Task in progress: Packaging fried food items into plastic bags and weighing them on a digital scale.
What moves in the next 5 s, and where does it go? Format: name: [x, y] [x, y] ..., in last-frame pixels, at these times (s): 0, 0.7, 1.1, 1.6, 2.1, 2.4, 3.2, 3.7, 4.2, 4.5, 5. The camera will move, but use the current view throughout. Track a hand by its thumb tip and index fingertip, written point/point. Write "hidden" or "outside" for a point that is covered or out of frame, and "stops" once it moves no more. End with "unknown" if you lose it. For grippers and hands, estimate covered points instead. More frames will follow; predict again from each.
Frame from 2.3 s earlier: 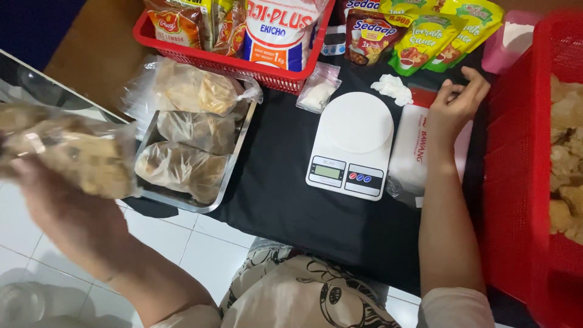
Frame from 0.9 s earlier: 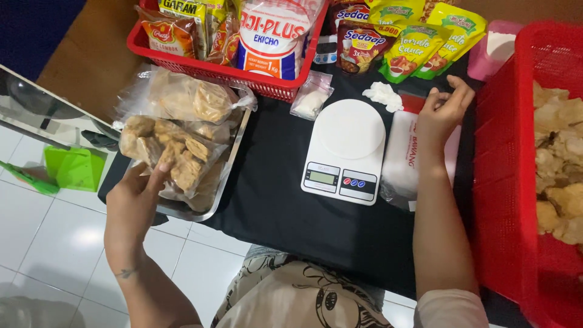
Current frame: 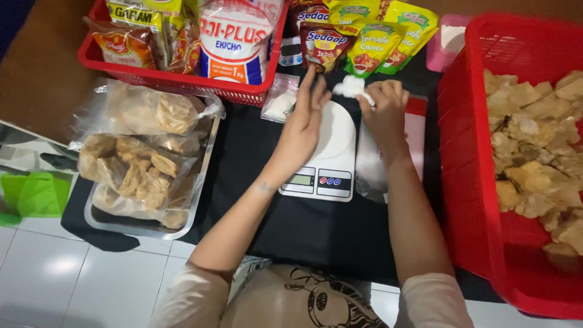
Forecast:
crumpled white tissue: [353, 89] [363, 79] [375, 66] [350, 75] [349, 71] [375, 58] [380, 61] [394, 56] [381, 51] [384, 53] [380, 67]
left hand: [318, 105]/[312, 67] [353, 52]/[360, 49] [362, 63]/[372, 68] [341, 42]/[361, 54] [342, 48]/[366, 38] [354, 42]/[407, 57] [358, 59]/[379, 43] [382, 62]/[381, 35] [368, 60]/[358, 22] [348, 61]/[354, 25] [378, 63]/[386, 55]
right hand: [358, 96]/[365, 93] [362, 76]/[360, 70] [396, 54]/[382, 47] [353, 73]/[349, 43] [344, 79]/[345, 43] [377, 64]/[367, 49] [393, 49]/[385, 31] [407, 46]/[413, 22] [416, 44]/[402, 37] [427, 45]/[416, 34] [405, 59]/[415, 32]

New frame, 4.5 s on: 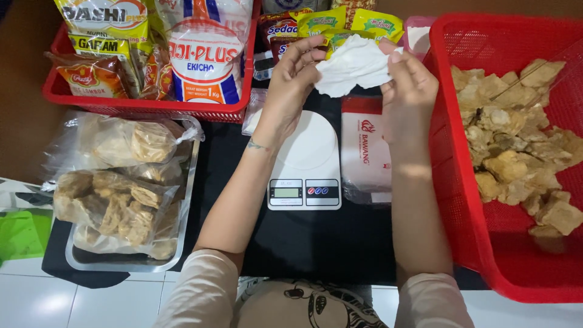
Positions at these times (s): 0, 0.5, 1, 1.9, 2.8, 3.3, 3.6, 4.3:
crumpled white tissue: [353, 67] [350, 82] [357, 81] [333, 69] [262, 133] [363, 88] [348, 94] [379, 97]
left hand: [320, 76]/[322, 41] [348, 78]/[356, 68] [338, 67]/[348, 72] [315, 69]/[314, 44] [283, 39]/[309, 23] [358, 80]/[355, 35] [335, 72]/[347, 32] [379, 110]/[385, 105]
right hand: [393, 57]/[382, 46] [374, 71]/[380, 44] [389, 53]/[373, 47] [335, 92]/[342, 70] [286, 141]/[274, 140] [387, 68]/[385, 40] [365, 72]/[384, 28] [435, 85]/[356, 40]

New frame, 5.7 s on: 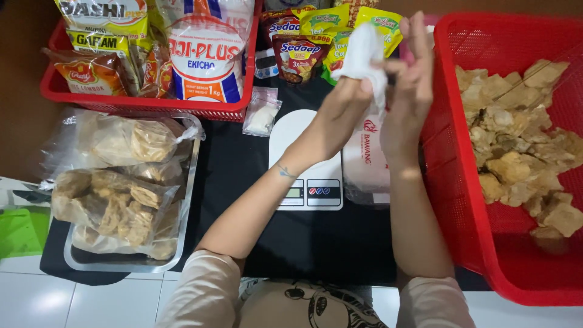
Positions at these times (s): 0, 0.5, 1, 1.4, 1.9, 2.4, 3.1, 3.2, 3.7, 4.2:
crumpled white tissue: [364, 64] [332, 97] [380, 88] [338, 94] [397, 86] [314, 76] [312, 89] stops
left hand: [368, 82]/[381, 85] [349, 84]/[350, 28] [373, 90]/[364, 36] [373, 86]/[380, 47] [385, 95]/[394, 76] [319, 91]/[310, 83] [374, 162]/[380, 146] [377, 192]/[383, 167] [378, 175]/[378, 164] [383, 177]/[384, 167]
right hand: [413, 77]/[407, 26] [364, 87]/[363, 82] [405, 89]/[396, 94] [372, 85]/[363, 102] [427, 68]/[388, 88] [431, 76]/[432, 67] [393, 197]/[394, 187] [392, 195]/[396, 188] [395, 192]/[388, 191] [390, 184]/[389, 182]

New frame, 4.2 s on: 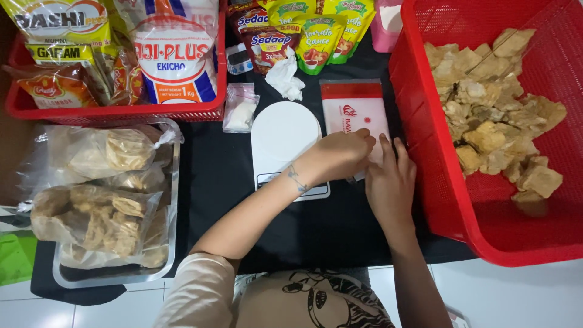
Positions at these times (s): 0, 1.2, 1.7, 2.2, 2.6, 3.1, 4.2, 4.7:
empty clear plastic bag: hidden [465, 142] [346, 51] [301, 28] [303, 39] [292, 72] [319, 68] [329, 68]
left hand: [362, 161]/[362, 151] [353, 169]/[367, 166] [225, 75]/[214, 45] [137, 28]/[135, 33] [163, 26]/[158, 26] [285, 41]/[269, 47] [267, 66]/[290, 32] [310, 90]/[306, 26]
right hand: [369, 166]/[368, 165] [573, 180]/outside [521, 19]/[498, 24] [452, 5]/[447, 7] [462, 7]/outside [281, 99]/[314, 80] [357, 65]/[349, 32] [338, 85]/[356, 31]

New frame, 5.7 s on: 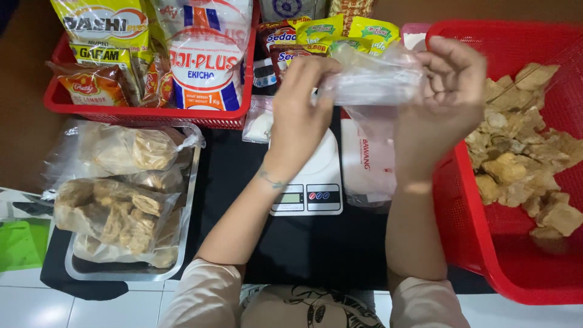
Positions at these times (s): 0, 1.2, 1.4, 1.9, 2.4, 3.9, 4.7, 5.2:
empty clear plastic bag: [373, 89] [362, 97] [353, 106] [349, 91] [339, 66] [385, 65] [362, 77] [353, 81]
left hand: [322, 87]/[335, 69] [334, 106]/[348, 94] [312, 92]/[325, 97] [315, 98]/[297, 30] [309, 72]/[287, 36] [346, 91]/[341, 86] [317, 85]/[320, 50] [293, 86]/[302, 53]
right hand: [408, 65]/[436, 41] [392, 79]/[395, 73] [390, 87]/[392, 79] [410, 70]/[393, 98] [351, 97]/[376, 100] [440, 86]/[441, 78] [394, 62]/[418, 31] [411, 78]/[416, 60]

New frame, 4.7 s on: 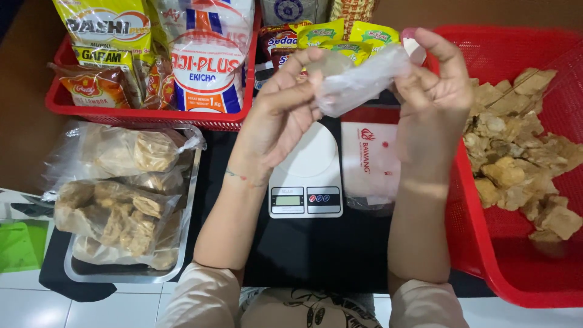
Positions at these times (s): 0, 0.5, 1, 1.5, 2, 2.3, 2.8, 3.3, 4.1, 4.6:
empty clear plastic bag: [363, 80] [353, 85] [343, 80] [373, 57] [381, 58] [349, 55] [352, 64] [342, 86] [334, 74] [350, 68]
left hand: [318, 88]/[321, 54] [294, 89]/[303, 57] [325, 92]/[294, 60] [309, 95]/[324, 71] [322, 90]/[324, 85] [292, 72]/[288, 77] [328, 105]/[338, 96] [298, 90]/[306, 54] [313, 82]/[264, 37] [314, 93]/[314, 82]
right hand: [393, 65]/[417, 36] [411, 82]/[416, 64] [368, 97]/[389, 80] [400, 77]/[430, 62] [416, 74]/[422, 83] [389, 91]/[388, 99] [398, 72]/[397, 74] [368, 105]/[369, 53] [350, 100]/[369, 75] [391, 90]/[396, 86]

